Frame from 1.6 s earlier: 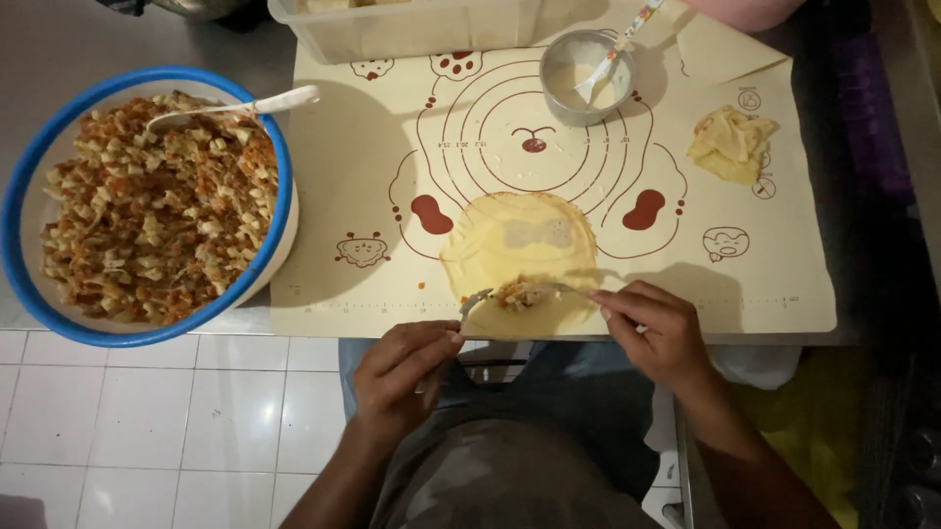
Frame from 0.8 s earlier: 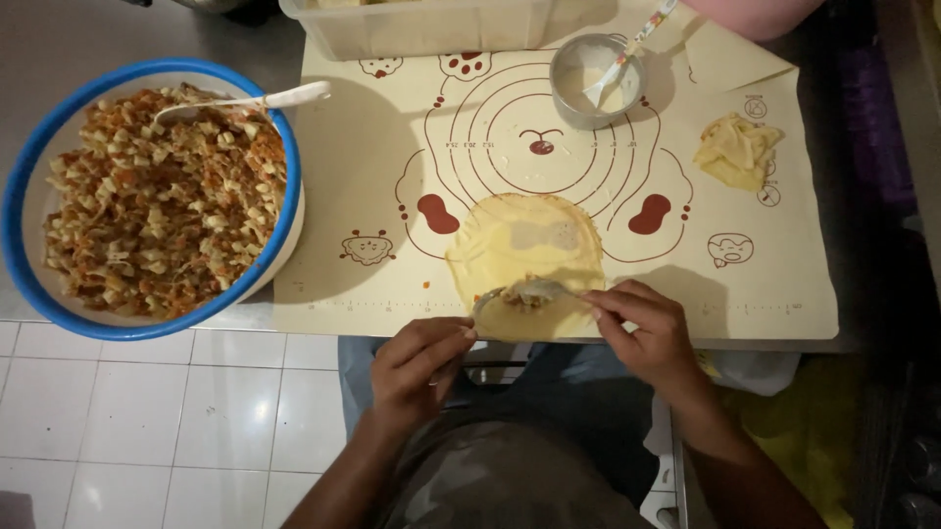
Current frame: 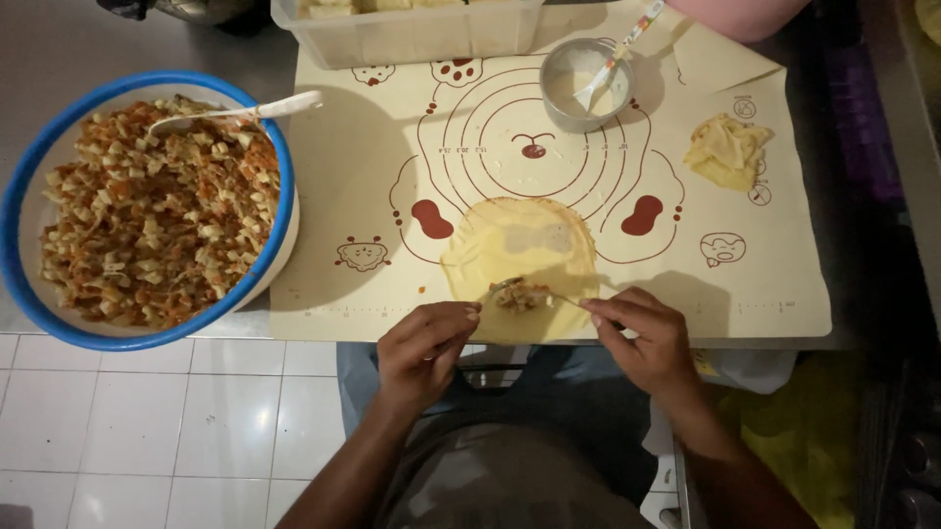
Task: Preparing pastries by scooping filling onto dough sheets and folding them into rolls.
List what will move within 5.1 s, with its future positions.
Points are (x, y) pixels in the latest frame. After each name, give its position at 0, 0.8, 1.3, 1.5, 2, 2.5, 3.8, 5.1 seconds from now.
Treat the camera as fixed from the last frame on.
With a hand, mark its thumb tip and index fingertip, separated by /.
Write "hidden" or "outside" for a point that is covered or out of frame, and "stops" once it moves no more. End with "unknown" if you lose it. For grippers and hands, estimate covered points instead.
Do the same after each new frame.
metal spoon: (482, 300) (475, 300) (424, 304) (287, 311) (87, 373) (95, 376) (497, 328) (507, 309)
metal spoon: (570, 300) (571, 295) (586, 283) (538, 258) (238, 235) (264, 237) (558, 258) (584, 232)
left hand: (473, 324)/(481, 315) (463, 328)/(469, 319) (400, 353)/(406, 343) (277, 357)/(284, 356) (102, 398)/(94, 405) (121, 407)/(93, 415) (460, 392)/(501, 347) (484, 362)/(509, 339)
right hand: (593, 314)/(581, 302) (594, 307)/(582, 294) (607, 294)/(597, 282) (554, 268)/(545, 255) (264, 227)/(253, 231) (261, 235)/(276, 234) (568, 252)/(572, 250) (611, 235)/(598, 227)

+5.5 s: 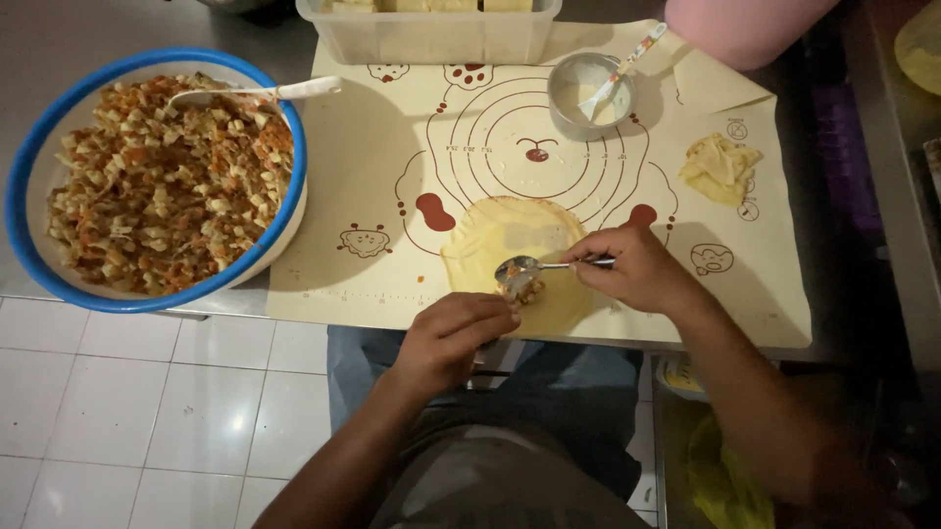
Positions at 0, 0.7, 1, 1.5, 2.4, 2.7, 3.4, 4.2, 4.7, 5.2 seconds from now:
metal spoon: (510, 295) (474, 287) (472, 302) (459, 290) (179, 251) (192, 263) stops
metal spoon: (556, 264) (581, 283) (562, 285) (561, 304) (235, 232) (256, 238) stops
round yellow dough sheet: (515, 263) (515, 263) (515, 263) (515, 263) (515, 263) (515, 263) (519, 283) (508, 281) (491, 279) (499, 268)
left hand: (497, 342)/(517, 322) (462, 317)/(473, 311) (461, 328)/(472, 320) (449, 315)/(458, 308) (187, 281)/(204, 269) (222, 301)/(227, 275) (586, 260)/(583, 260) (567, 247)/(561, 249) (523, 244)/(531, 244) (463, 228)/(478, 221)
right hand: (576, 269)/(566, 262) (608, 296)/(598, 285) (582, 297)/(572, 288) (586, 312)/(575, 304) (267, 235)/(256, 231) (391, 326)/(386, 287) (589, 322)/(604, 300) (562, 313)/(573, 316) (526, 316)/(534, 315) (495, 346)/(499, 339)

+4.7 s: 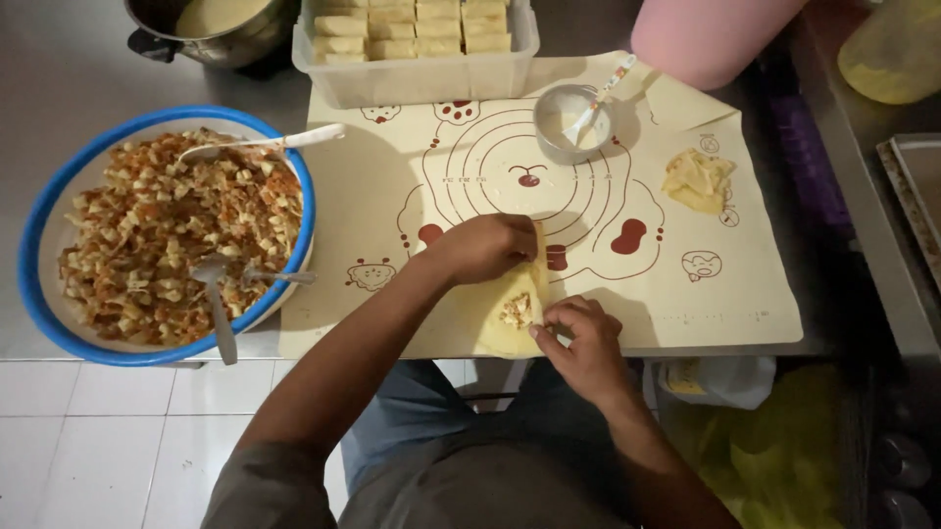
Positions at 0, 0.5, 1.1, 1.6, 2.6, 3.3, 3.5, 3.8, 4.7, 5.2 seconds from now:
round yellow dough sheet: (497, 297) (503, 285) (500, 280) (503, 277) (504, 277) (513, 278) (521, 278) (530, 287) (519, 311) (529, 316)
left hand: (526, 260)/(534, 260) (466, 251)/(479, 242) (455, 266)/(449, 264) (459, 282)/(450, 282) (460, 264)/(454, 242) (471, 258)/(466, 232) (493, 251)/(491, 227) (521, 252)/(526, 212) (554, 259)/(549, 237) (579, 241)/(576, 242)
right hand: (536, 329)/(544, 327) (510, 360)/(514, 352) (486, 339)/(488, 334) (473, 330)/(476, 334) (479, 333)/(473, 323) (500, 333)/(494, 325) (511, 327)/(502, 322) (526, 325)/(520, 318) (529, 333)/(538, 322) (553, 329)/(563, 324)

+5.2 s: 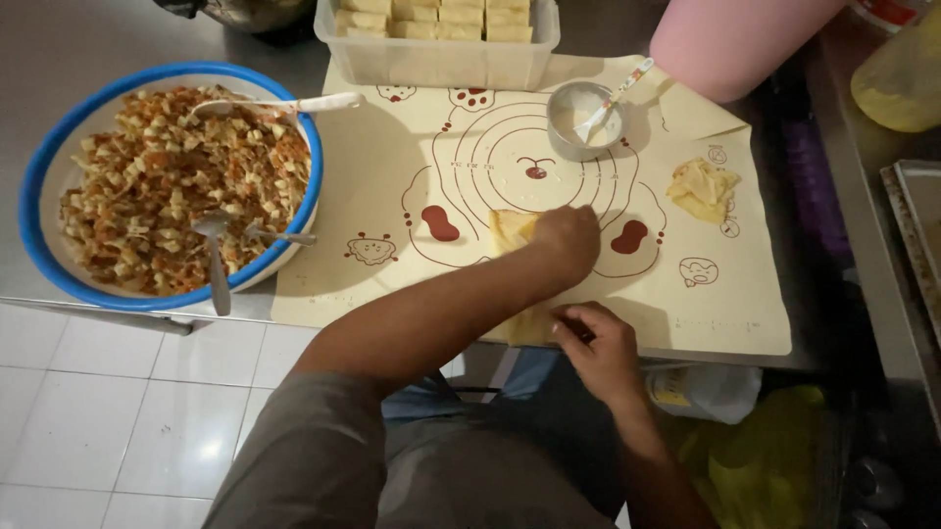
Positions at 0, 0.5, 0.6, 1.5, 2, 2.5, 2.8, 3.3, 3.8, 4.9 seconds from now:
round yellow dough sheet: (525, 306) (527, 276) stops
left hand: (582, 237)/(578, 238) (492, 138)/(489, 100) (471, 173)/(458, 144) (429, 256)/(428, 242) (427, 258)/(428, 251) (465, 261)/(470, 246) (487, 244)/(499, 230) (483, 246)/(495, 235) (484, 247)/(495, 238) (497, 240)/(498, 217)
right hand: (548, 318)/(558, 315) (580, 288)/(576, 278) (572, 271)/(568, 263) (535, 245)/(531, 236) (537, 248)/(532, 240) (549, 243)/(546, 238) (523, 243)/(528, 239) (527, 243)/(532, 240) (531, 243)/(536, 242) (587, 198)/(567, 183)

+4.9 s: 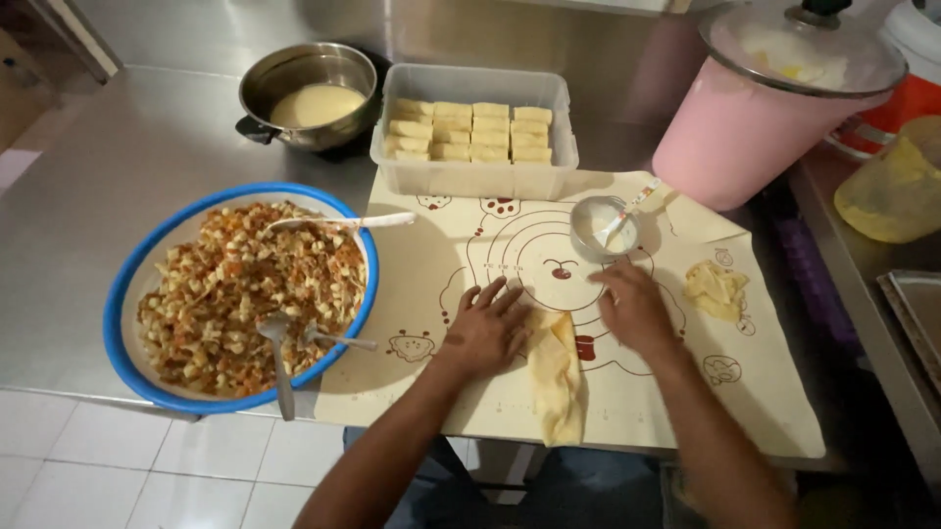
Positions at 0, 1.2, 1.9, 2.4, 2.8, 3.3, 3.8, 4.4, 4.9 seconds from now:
left hand: (528, 334)/(527, 311) (474, 287)/(478, 276) (464, 282)/(468, 273) (465, 281)/(468, 272) (463, 280)/(467, 271) (485, 284)/(485, 274) (488, 376)/(496, 361) (491, 380)/(499, 367) (502, 392)/(505, 373)
right hand: (610, 294)/(590, 280) (650, 311)/(620, 282) (620, 314)/(570, 308) (603, 307)/(553, 311) (588, 302)/(535, 309) (573, 298)/(532, 296) (594, 300)/(546, 294) (598, 289)/(551, 288) (633, 317)/(591, 294)

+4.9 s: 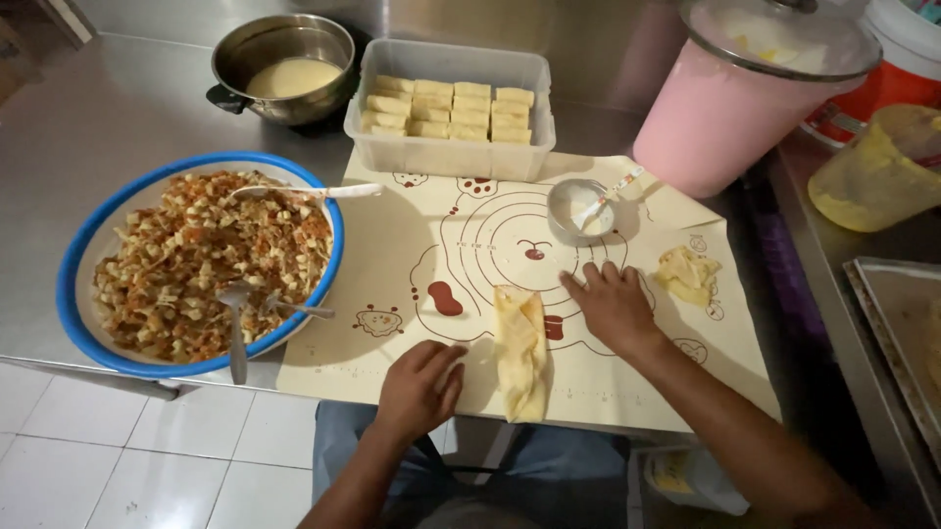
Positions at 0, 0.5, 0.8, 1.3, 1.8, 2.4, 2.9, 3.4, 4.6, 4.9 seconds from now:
round yellow dough sheet: (520, 353) (519, 353) (519, 351) (517, 335) (517, 333) (518, 328) (520, 323) (516, 321) (521, 313) (521, 307)
left hand: (462, 370)/(466, 352) (503, 419)/(508, 411) (510, 417)/(505, 416) (507, 364)/(507, 361) (508, 362)/(505, 359) (518, 377)/(521, 359) (518, 355)/(520, 339) (513, 359)/(511, 331) (509, 322)/(509, 301) (514, 328)/(511, 295)
right hand: (601, 302)/(562, 279) (539, 430)/(539, 416) (535, 415)/(536, 415) (541, 365)/(537, 360) (523, 385)/(526, 373) (533, 377)/(527, 352) (532, 361)/(524, 344) (531, 339)/(523, 329) (526, 331)/(526, 302) (528, 326)/(525, 295)

